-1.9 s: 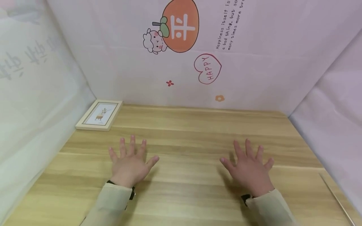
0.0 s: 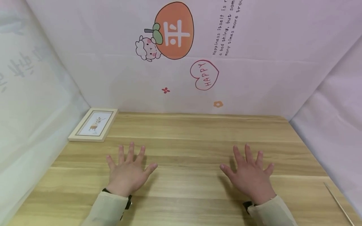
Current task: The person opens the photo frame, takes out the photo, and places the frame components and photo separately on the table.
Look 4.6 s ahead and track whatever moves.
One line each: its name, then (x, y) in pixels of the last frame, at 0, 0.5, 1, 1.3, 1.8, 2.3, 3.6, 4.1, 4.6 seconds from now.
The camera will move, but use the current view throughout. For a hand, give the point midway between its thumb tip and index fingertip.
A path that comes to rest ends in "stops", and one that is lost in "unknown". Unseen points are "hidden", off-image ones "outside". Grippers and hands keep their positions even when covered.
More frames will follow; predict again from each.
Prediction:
light wooden photo frame: (93, 124) (93, 124) (93, 124) (93, 124) (93, 124) (93, 124) (104, 129) (104, 129) (106, 131)
left hand: (154, 154) (154, 152) (151, 153) (151, 154) (152, 154) (128, 132) (108, 138) (95, 143) (97, 141)

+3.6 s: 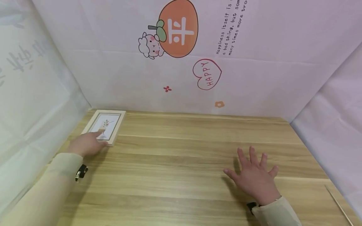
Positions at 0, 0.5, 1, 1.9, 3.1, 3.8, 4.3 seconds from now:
light wooden photo frame: (104, 127) (104, 127) (106, 129) (131, 140) (175, 152) (185, 153) (189, 154)
left hand: (108, 137) (94, 141) (97, 139) (121, 155) (164, 170) (176, 173) (181, 173)

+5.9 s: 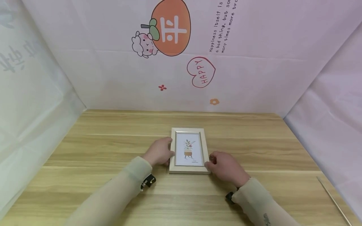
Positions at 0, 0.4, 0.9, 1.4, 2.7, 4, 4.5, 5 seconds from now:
light wooden photo frame: (189, 150) (191, 151) (191, 149) (192, 149) (190, 146) (182, 144) stops
left hand: (176, 146) (178, 154) (178, 154) (179, 155) (182, 156) (179, 159) (178, 161) (178, 147)
right hand: (212, 164) (213, 166) (212, 159) (212, 150) (204, 144) (183, 148) (178, 148) (179, 149)

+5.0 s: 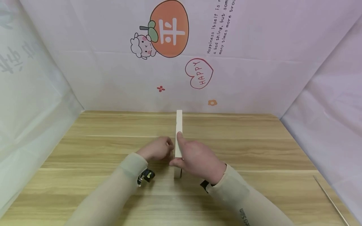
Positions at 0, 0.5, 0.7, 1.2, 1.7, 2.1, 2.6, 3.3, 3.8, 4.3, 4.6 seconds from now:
left hand: (177, 148) (181, 130) (181, 131) (181, 129) (180, 127) (176, 127) (169, 128) (166, 129) (166, 133) (167, 138) (167, 140)
right hand: (178, 149) (177, 149) (176, 151) (190, 147) (191, 158) (189, 157) (190, 157) (192, 153) (196, 151) (200, 151) (201, 151)

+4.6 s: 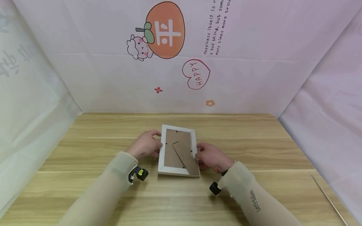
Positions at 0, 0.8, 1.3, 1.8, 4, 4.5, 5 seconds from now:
black-handled long screwdriver: (338, 211) (338, 211) (338, 211) (338, 211) hidden (274, 170) (261, 159)
left hand: (165, 141) (168, 151) stops

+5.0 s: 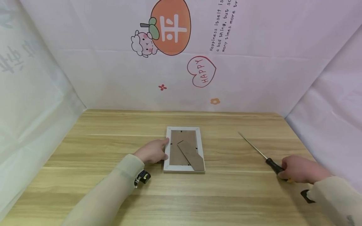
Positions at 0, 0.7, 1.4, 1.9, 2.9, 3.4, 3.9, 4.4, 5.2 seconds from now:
black-handled long screwdriver: (268, 159) (257, 141) (257, 131) (239, 130) (207, 135) (206, 137) (206, 138) (205, 136) (196, 126)
right hand: (283, 172) (273, 154) (285, 131) (268, 129) (231, 126) (230, 130) (229, 133) (228, 129) (212, 112)

